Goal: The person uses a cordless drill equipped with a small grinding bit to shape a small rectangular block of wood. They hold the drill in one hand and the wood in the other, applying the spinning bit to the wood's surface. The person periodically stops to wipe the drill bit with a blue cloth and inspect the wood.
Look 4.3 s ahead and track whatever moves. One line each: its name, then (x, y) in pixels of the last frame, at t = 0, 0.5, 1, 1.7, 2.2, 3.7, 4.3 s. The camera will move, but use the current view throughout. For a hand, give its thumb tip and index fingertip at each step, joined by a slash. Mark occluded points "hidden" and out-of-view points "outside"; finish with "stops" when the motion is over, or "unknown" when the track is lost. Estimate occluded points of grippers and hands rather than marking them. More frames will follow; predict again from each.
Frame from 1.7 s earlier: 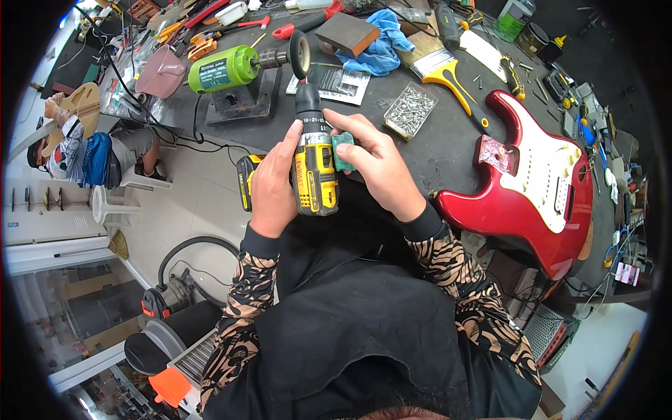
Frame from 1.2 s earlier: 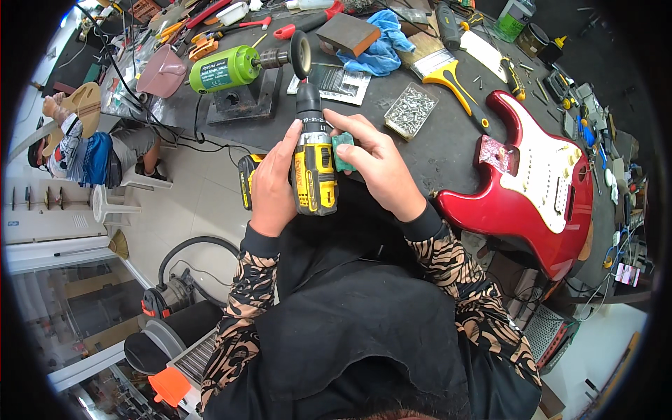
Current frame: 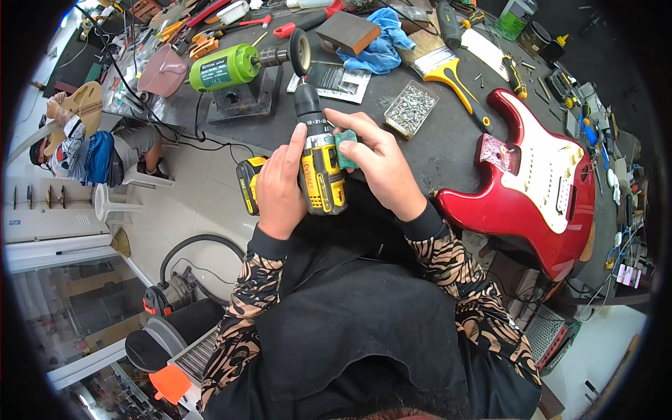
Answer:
yellow and black cordless drill: (319, 162) (262, 193) (220, 219) (260, 183) (291, 165) (276, 212) (284, 213)
green polishing compound lump: (345, 145) (337, 137) (292, 113) (300, 111) stops
blue cloth: (384, 44) (384, 44) (384, 44) (382, 39) (415, 68) (373, 72) (384, 31)
small metal screw: (303, 79) (251, 95) (208, 172) (310, 125) (363, 106) (290, 187) (287, 192)
left hand: (304, 163)/(299, 123) (276, 189)/(230, 163) (213, 231)/(230, 197) (259, 214)/(287, 169) (286, 183)/(318, 158) (255, 220)/(294, 184) (259, 215)/(307, 199)
right hand: (341, 143)/(327, 116) (333, 145)/(332, 119) (308, 116)/(291, 100) (398, 47)/(401, 30) (447, 71)/(429, 55) (393, 54)/(386, 69) (322, 202)/(310, 134)

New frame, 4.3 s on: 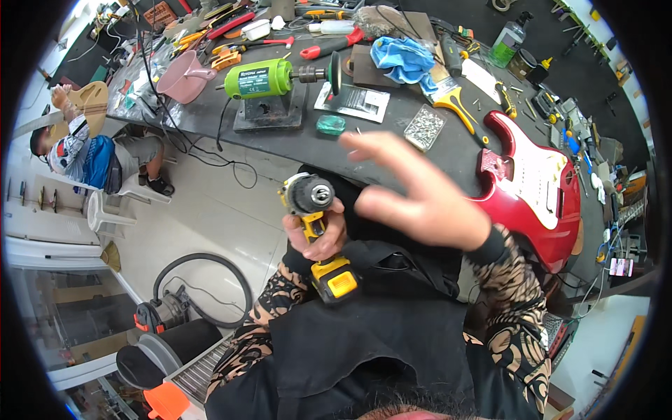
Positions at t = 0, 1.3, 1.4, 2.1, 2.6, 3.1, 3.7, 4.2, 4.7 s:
yellow and black cordless drill: (314, 216) (349, 233) (362, 235) (347, 224) (328, 223) (317, 229) (284, 212) (310, 211) (344, 243)
small metal screw: (322, 194) (422, 161) (423, 161) (415, 166) (418, 159) (442, 125) (463, 93) stops
small metal screw: (382, 148) (382, 148) (382, 148) (382, 148) (382, 148) (382, 148) (395, 142) (408, 137) (420, 171)
left hand: (287, 219)/(337, 203) (364, 241)/(363, 211) (367, 235)/(363, 205) (362, 247)/(343, 194) (345, 251)/(330, 191) (335, 251)/(317, 195) (296, 234)/(299, 202) (322, 246)/(308, 177) (357, 260)/(325, 207)
right hand: (364, 197)/(353, 140) (404, 157)/(384, 163) (408, 158)/(391, 172) (431, 153)/(407, 150) (431, 142)/(426, 144) (466, 87)/(464, 78) (384, 150)/(384, 143) (426, 145)/(407, 144) (437, 154)/(412, 157)

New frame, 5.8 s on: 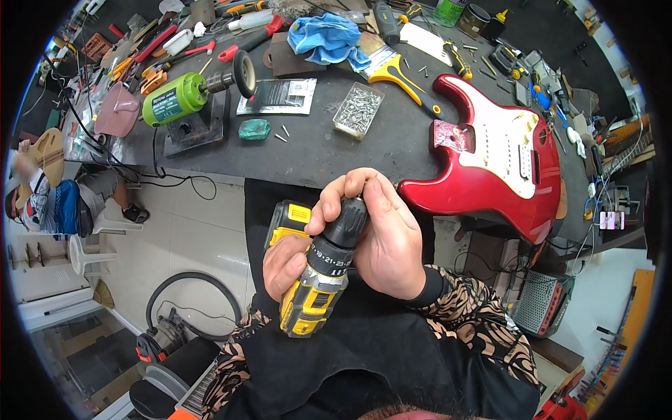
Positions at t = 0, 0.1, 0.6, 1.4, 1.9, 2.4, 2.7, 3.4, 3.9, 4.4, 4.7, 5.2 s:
yellow and black cordless drill: (318, 271) (319, 271) (321, 273) (283, 246) (261, 242) (274, 241) (302, 258) (312, 253) (311, 251) (313, 251) (312, 249) (298, 246)
dark and orange sanding block: (281, 56) (281, 56) (281, 56) (281, 56) (286, 20) (386, 59) (385, 118) (397, 129) (389, 145) (388, 151) stops
small metal screw: (360, 195) (363, 194) (365, 182) (295, 150) (268, 145) (307, 141) (353, 169) (352, 157) (349, 156) (347, 154) (347, 153) (351, 157)
left hand: (294, 263)/(308, 245) (296, 262)/(309, 244) (323, 263)/(308, 252) (285, 254)/(262, 229) (274, 247)/(227, 228) (293, 250)/(240, 224) (272, 255)/(279, 235) (265, 243)/(292, 234) (326, 253)/(285, 233) (331, 251)/(283, 233) (318, 254)/(288, 232) (318, 251)/(281, 215)
right hand: (379, 177)/(348, 192) (380, 176)/(349, 190) (325, 196)/(327, 186) (285, 81)/(284, 59) (288, 42)/(285, 5) (419, 34)/(364, 19) (433, 84)/(372, 69) (403, 127)/(416, 90) (367, 165)/(423, 124) (361, 173)/(420, 139) (362, 172)/(418, 140) (369, 175)/(416, 131)

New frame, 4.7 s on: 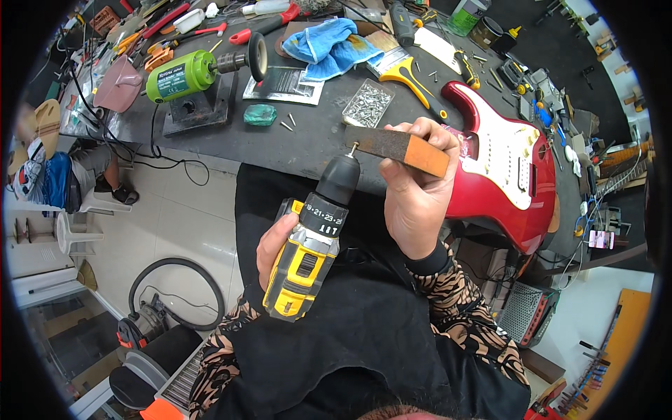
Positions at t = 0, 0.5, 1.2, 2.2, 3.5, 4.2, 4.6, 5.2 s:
yellow and black cordless drill: (310, 243) (295, 238) (277, 231) (263, 224) (270, 229) (270, 224) stops
dark and orange sanding block: (399, 149) (397, 149) (388, 157) (382, 169) (364, 186) (366, 180) (369, 178) (372, 173)
small metal screw: (354, 148) (358, 153) (355, 161) (351, 176) (369, 211) (368, 201) (373, 200) (368, 194)
left hand: (314, 248)/(287, 224) (314, 245)/(281, 206) (298, 249)/(269, 195) (282, 251)/(273, 189) (276, 261)/(288, 223) (273, 257)/(286, 224) stops
right hand: (371, 168)/(429, 142) (377, 172)/(428, 133) (374, 183)/(414, 133) (369, 197)/(404, 141) (378, 157)/(340, 130) (387, 145)/(338, 127) (391, 141)/(341, 126) (393, 141)/(353, 121)

